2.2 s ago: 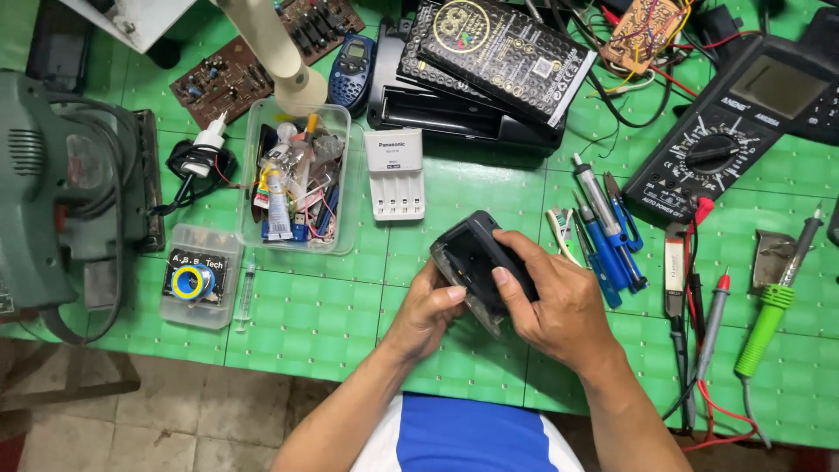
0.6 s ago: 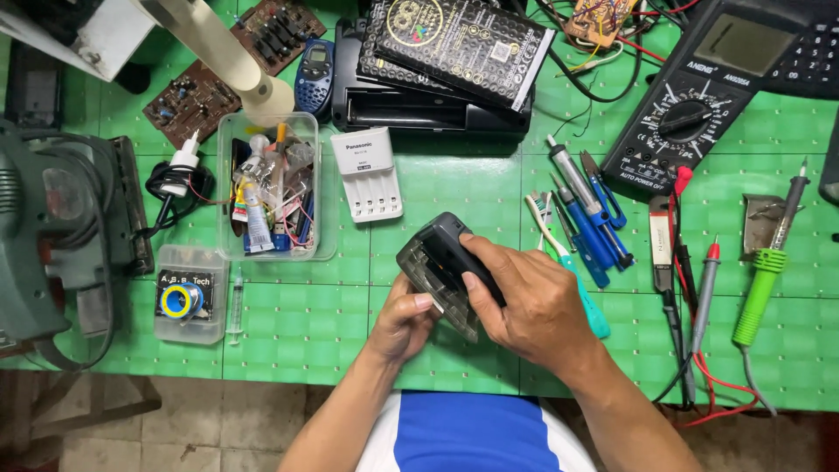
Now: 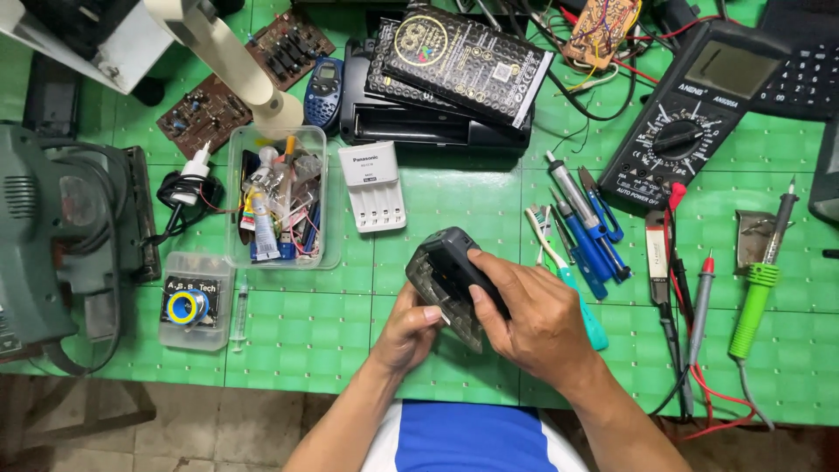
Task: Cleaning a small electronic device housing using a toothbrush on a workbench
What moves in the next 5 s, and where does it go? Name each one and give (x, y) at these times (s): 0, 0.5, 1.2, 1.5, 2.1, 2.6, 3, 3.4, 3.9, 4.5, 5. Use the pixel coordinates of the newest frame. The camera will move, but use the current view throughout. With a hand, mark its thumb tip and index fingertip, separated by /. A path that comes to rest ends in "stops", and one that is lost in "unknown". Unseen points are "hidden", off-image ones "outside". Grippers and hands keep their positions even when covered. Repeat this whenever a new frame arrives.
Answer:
dark gray portable cassette player: (454, 283) (452, 288) (466, 305) stops
left hand: (439, 311)/(451, 264) (419, 296)/(448, 277) (427, 291)/(451, 286) (429, 289)/(451, 286) (428, 290)/(451, 285) (429, 289)/(449, 285) (429, 289)/(453, 284) (432, 291)/(457, 282) (433, 293)/(459, 282) (433, 293)/(463, 278) (431, 293)/(456, 285)
right hand: (475, 288)/(472, 259) (490, 300)/(491, 254) (503, 255)/(491, 246) (502, 257)/(491, 246) (503, 249)/(487, 250) (508, 258)/(497, 251) (503, 263)/(496, 259) (504, 261)/(498, 260) (503, 259)/(498, 260) (502, 259)/(499, 260) (504, 263)/(504, 249)

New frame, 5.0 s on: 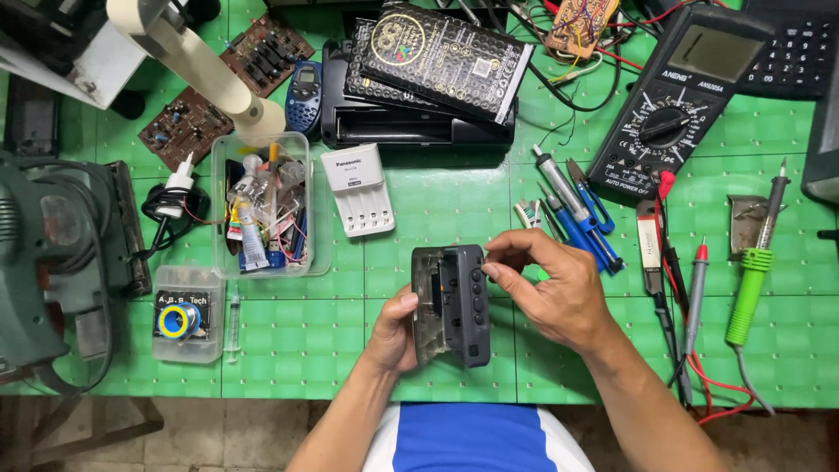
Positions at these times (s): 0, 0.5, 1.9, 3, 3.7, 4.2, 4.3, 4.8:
left hand: (420, 295)/(445, 286) (412, 292)/(434, 294) (419, 284)/(470, 296) (416, 291)/(475, 298) (417, 291)/(475, 301) (420, 291)/(475, 305) (421, 291)/(474, 306) (432, 294)/(477, 296)
right hand: (489, 263)/(489, 248) (489, 266)/(485, 249) (489, 281)/(468, 268) (488, 280)/(467, 268) (488, 282)/(468, 270) (488, 284)/(467, 271) (488, 284)/(467, 271) (479, 272)/(462, 255)

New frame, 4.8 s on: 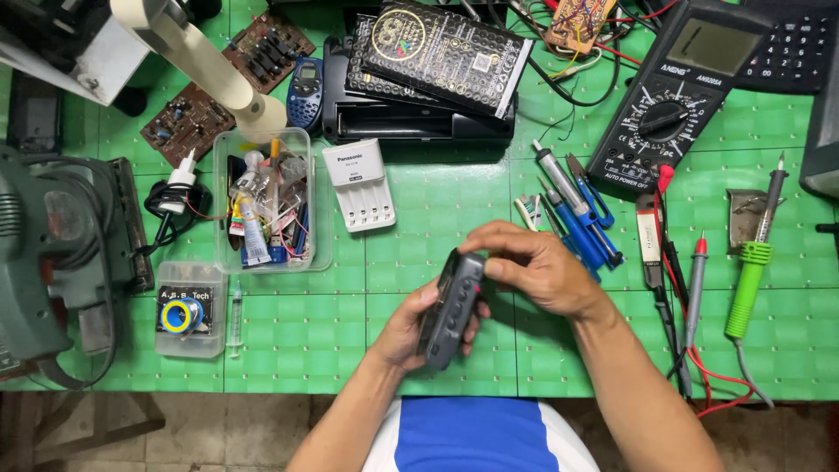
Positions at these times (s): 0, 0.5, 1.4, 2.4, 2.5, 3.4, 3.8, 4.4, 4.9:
dark gray portable cassette player: (452, 307) (431, 280) (449, 300) (445, 298) (445, 298) (443, 294) stops
left hand: (433, 288)/(477, 290) (391, 257)/(469, 261) (444, 302)/(443, 234) (445, 300)/(426, 231) (445, 299)/(427, 232) (440, 291)/(429, 232) stops
right hand: (480, 264)/(463, 248) (431, 356)/(449, 236) (458, 323)/(465, 237) (462, 300)/(461, 263) (461, 301)/(457, 264) (465, 299)/(461, 242) (462, 295)/(460, 229) (461, 295)/(458, 227) (452, 280)/(455, 219)

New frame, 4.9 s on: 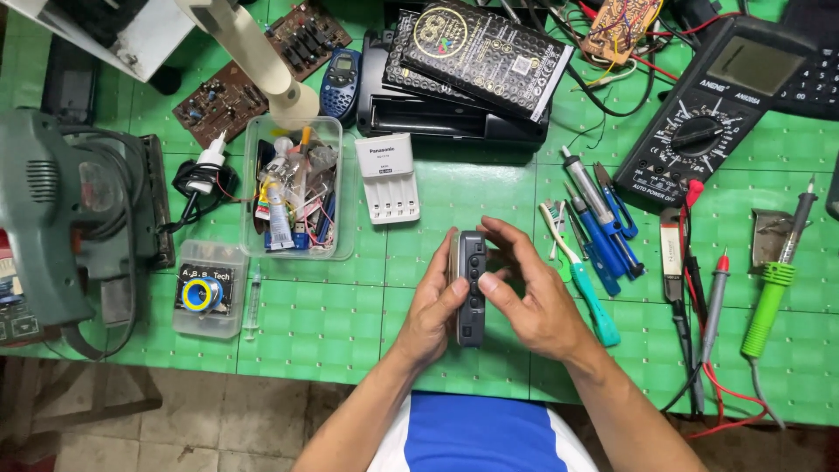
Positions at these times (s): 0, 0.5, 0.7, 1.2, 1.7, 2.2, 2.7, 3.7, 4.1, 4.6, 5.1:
dark gray portable cassette player: (469, 287) (469, 289) (470, 290) (469, 289) (470, 291) (472, 292) (463, 282) (452, 285) (470, 285) (485, 279) (479, 278)
left hand: (465, 281)/(457, 227) (461, 284)/(453, 231) (460, 285)/(450, 229) (459, 283)/(451, 231) (461, 284)/(451, 230) (464, 287)/(452, 231) (449, 269)/(467, 238) (403, 262)/(492, 255) (428, 269)/(471, 259) (443, 268)/(483, 256) (478, 284)/(468, 267)
right hand: (481, 278)/(486, 218) (469, 290)/(479, 215) (472, 293)/(483, 214) (477, 293)/(481, 216) (477, 270)/(483, 208) (473, 271)/(484, 209) (486, 309)/(488, 235) (459, 348)/(507, 242) (499, 294)/(512, 243) (511, 278)/(526, 233) (513, 271)/(504, 244)

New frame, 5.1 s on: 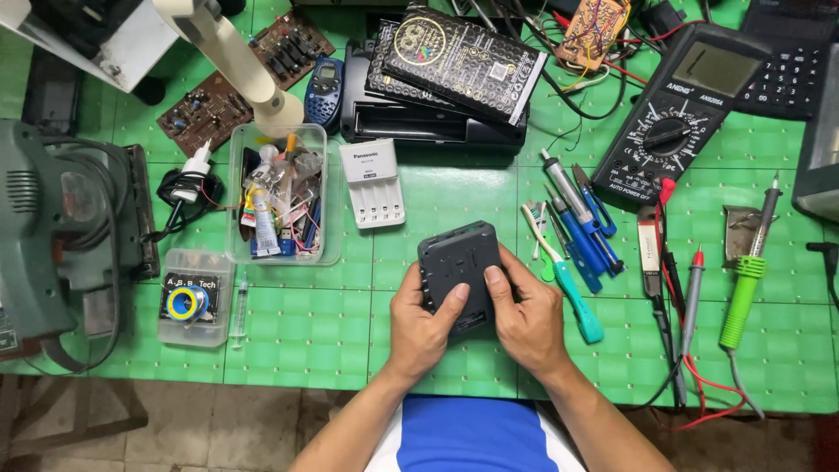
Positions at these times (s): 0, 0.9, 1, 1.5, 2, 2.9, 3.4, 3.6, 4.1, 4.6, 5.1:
dark gray portable cassette player: (463, 277) (446, 276) (448, 279) (446, 287) (443, 287) (444, 287) (438, 284) (438, 285) (440, 284) (442, 288) (447, 290)
white and blue AA battery: hidden (473, 255) (476, 263) (475, 272) (468, 271) (471, 266) (509, 235) (496, 222) (501, 228) stops
left hand: (463, 283)/(452, 267) (439, 271)/(426, 235) (435, 271)/(425, 240) (436, 279)/(423, 242) (439, 282)/(420, 241) (443, 283)/(422, 242) (432, 275)/(415, 237) (431, 275)/(414, 237) (430, 281)/(404, 229) (434, 289)/(416, 237) (438, 291)/(428, 233)
right hand: (496, 270)/(487, 243) (475, 298)/(469, 268) (488, 290)/(478, 260) (481, 285)/(477, 262) (473, 286)/(474, 270) (470, 292)/(462, 282) (507, 254)/(507, 247) (491, 242)/(482, 236) (496, 285)/(479, 280) (493, 282)/(474, 272) (476, 299)/(482, 286)

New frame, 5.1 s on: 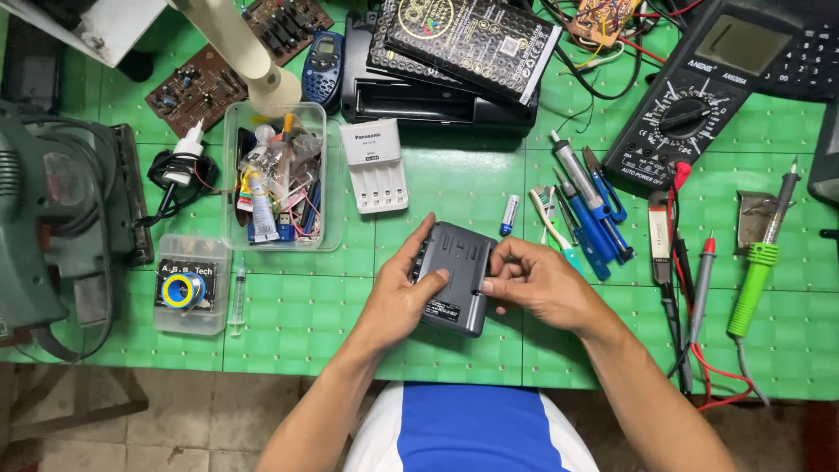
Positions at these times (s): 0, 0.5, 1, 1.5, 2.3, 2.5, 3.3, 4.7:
dark gray portable cassette player: (452, 278) (451, 277) (449, 275) (451, 279) (447, 284) (448, 273) (459, 244) (466, 258)
left hand: (444, 279)/(433, 219) (440, 282)/(429, 222) (441, 282)/(428, 222) (438, 279)/(429, 223) (437, 255)/(457, 237) (427, 231)/(442, 226) (458, 288)/(428, 203) (475, 304)/(447, 245)
right hand: (482, 288)/(488, 274) (479, 280)/(492, 265) (484, 288)/(478, 269) (482, 289)/(485, 270) (473, 312)/(467, 288) (469, 301)/(469, 275) (468, 281)/(469, 259) (483, 292)/(487, 250)

